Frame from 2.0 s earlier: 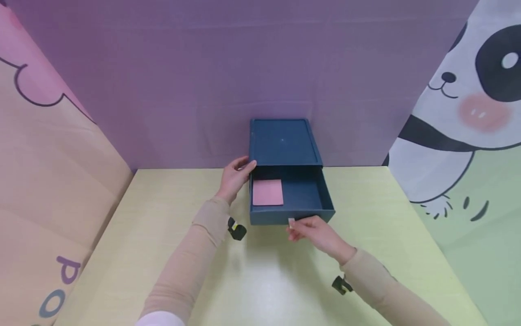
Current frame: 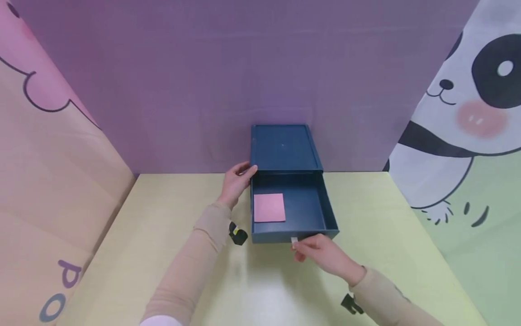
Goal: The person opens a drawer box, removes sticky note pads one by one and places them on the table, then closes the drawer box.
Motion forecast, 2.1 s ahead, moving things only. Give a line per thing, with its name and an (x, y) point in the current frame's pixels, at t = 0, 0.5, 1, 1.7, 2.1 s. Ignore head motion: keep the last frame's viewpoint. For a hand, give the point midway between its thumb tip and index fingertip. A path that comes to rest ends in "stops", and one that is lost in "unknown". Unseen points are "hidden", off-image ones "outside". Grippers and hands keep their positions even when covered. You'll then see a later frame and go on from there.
right hand: (293, 249) (292, 253) (297, 262) (290, 210) (273, 184)

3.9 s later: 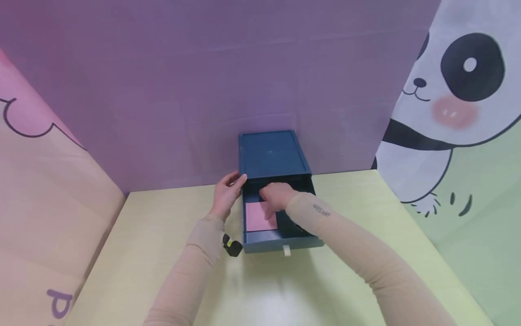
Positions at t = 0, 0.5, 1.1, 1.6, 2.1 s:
right hand: (265, 211) (263, 209) (267, 208) (268, 204) (266, 200)

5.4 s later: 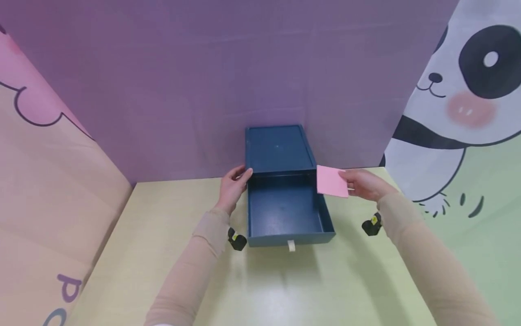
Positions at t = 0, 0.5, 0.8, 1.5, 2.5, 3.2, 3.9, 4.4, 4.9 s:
pink sticky note pad: (332, 181) (340, 200) (343, 217) (358, 223) stops
right hand: (336, 175) (346, 192) (350, 209) (369, 213) (363, 216) (363, 212) (357, 194) (340, 181) (321, 182)

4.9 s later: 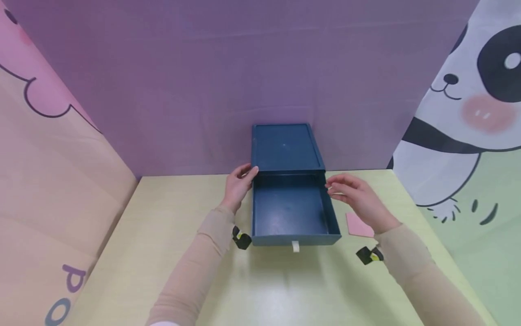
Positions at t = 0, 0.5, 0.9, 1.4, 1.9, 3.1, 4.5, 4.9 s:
dark blue drawer with white pull tab: (296, 231) (296, 231) (296, 231) (296, 231) (296, 231) (294, 229) (294, 216) (295, 211)
right hand: (329, 183) (308, 212) (296, 259) (296, 280) (297, 262) (293, 253) (291, 236) (292, 232)

